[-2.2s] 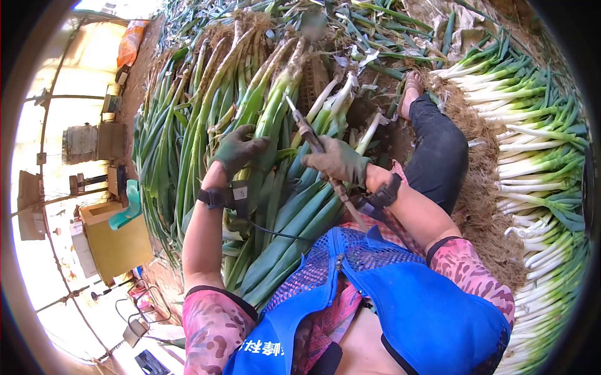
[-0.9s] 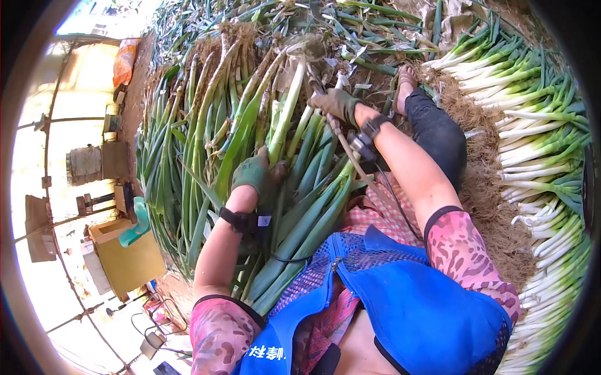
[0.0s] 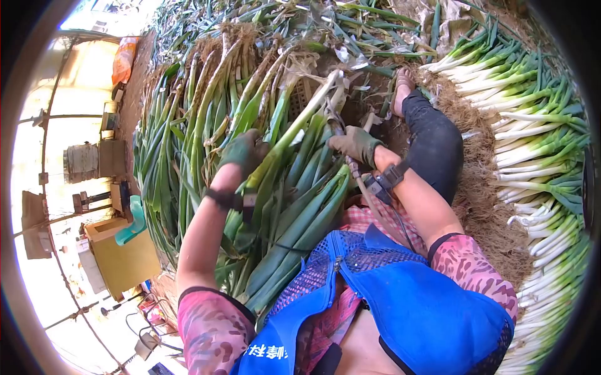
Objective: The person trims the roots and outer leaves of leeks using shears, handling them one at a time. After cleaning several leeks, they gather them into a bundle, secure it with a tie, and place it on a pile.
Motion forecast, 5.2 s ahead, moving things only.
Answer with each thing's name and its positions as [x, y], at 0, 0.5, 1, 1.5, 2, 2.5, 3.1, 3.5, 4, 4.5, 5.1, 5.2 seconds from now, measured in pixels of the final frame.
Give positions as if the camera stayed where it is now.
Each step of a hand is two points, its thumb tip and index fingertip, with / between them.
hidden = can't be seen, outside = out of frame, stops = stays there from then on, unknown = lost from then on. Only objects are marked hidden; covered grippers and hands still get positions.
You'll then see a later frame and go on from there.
metal trimming tool with hose: [337, 128] [337, 139] [348, 138] [341, 146] [334, 147] [340, 145] [323, 145] [298, 156] [304, 153] [308, 123] [323, 100] [323, 99]
thick long leek: [285, 139] [294, 131] stops
leafy green leek with ragged skin: [279, 112] [279, 115] [94, 65] [376, 102] hidden hidden hidden hidden hidden hidden hidden hidden
slender leek: hidden hidden hidden hidden [249, 109] [275, 103] [273, 113] [262, 104] [266, 110] [275, 119] [278, 123] [277, 125]
left hand: [268, 146]/[259, 143] [275, 139]/[268, 135] [75, 43]/[84, 32] [344, 94]/[331, 87] [223, 94]/[210, 87] [263, 132]/[259, 129] [260, 137]/[253, 142] [252, 122]/[246, 128] [251, 137]/[245, 141] [250, 143]/[249, 138] [272, 150]/[262, 160] [273, 155]/[261, 166]
right hand: [329, 144]/[343, 146] [335, 161]/[346, 153] [343, 156]/[354, 148] [336, 169]/[355, 148] [331, 169]/[348, 151] [335, 169]/[347, 158] [315, 173]/[324, 168] [302, 185]/[312, 177] [302, 177]/[314, 170] [303, 143]/[318, 142] [317, 115]/[325, 119] [316, 115]/[325, 120]

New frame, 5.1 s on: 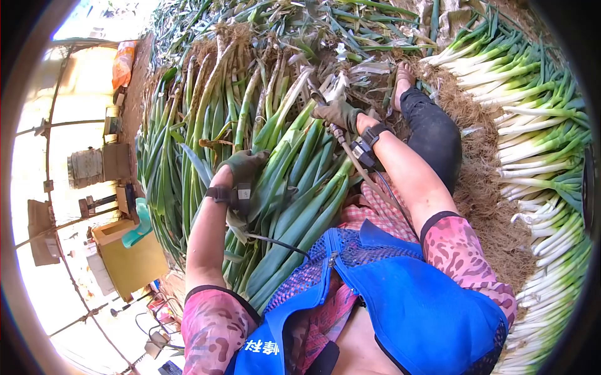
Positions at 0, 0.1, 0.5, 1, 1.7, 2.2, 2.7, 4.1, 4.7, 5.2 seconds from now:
metal trimming tool with hose: [319, 100] [319, 99] [305, 137] [317, 135] [296, 145] [296, 115] [291, 117] [279, 101] [314, 121] [306, 135]
leek with brown-streaked stalk: [242, 122] [242, 122] [242, 122] [244, 112] [252, 121] [263, 123] [261, 125] [217, 144] [273, 127] [281, 132]
left hand: [269, 153]/[261, 163] [270, 158]/[260, 168] [261, 160]/[249, 169] [254, 127]/[246, 129] [255, 141]/[258, 142] [269, 151]/[267, 151] [269, 154]/[263, 151] [252, 208]/[243, 208] [290, 142]/[288, 137] [275, 144]/[273, 139]
right hand: [313, 116]/[322, 119] [313, 115]/[322, 120] [303, 152]/[318, 151] [313, 156]/[328, 152] [295, 180]/[308, 173] [290, 141]/[305, 141] [287, 139]/[303, 142] [282, 118]/[300, 125] [306, 144]/[322, 135] [304, 158]/[319, 160]

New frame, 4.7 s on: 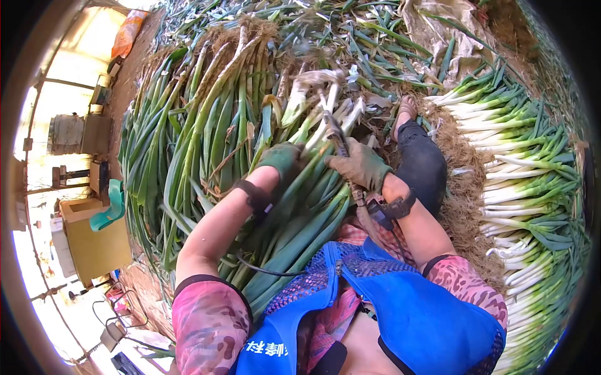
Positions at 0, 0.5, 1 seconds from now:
metal trimming tool with hose: [338, 141] [325, 153] [322, 153]
leek with brown-streaked stalk: [311, 141] [298, 144] [298, 136]
left hand: [304, 156]/[301, 149] [280, 153]/[277, 148] [283, 132]/[283, 135]
right hand: [327, 162]/[341, 156] [320, 175]/[332, 179] [315, 172]/[324, 173]

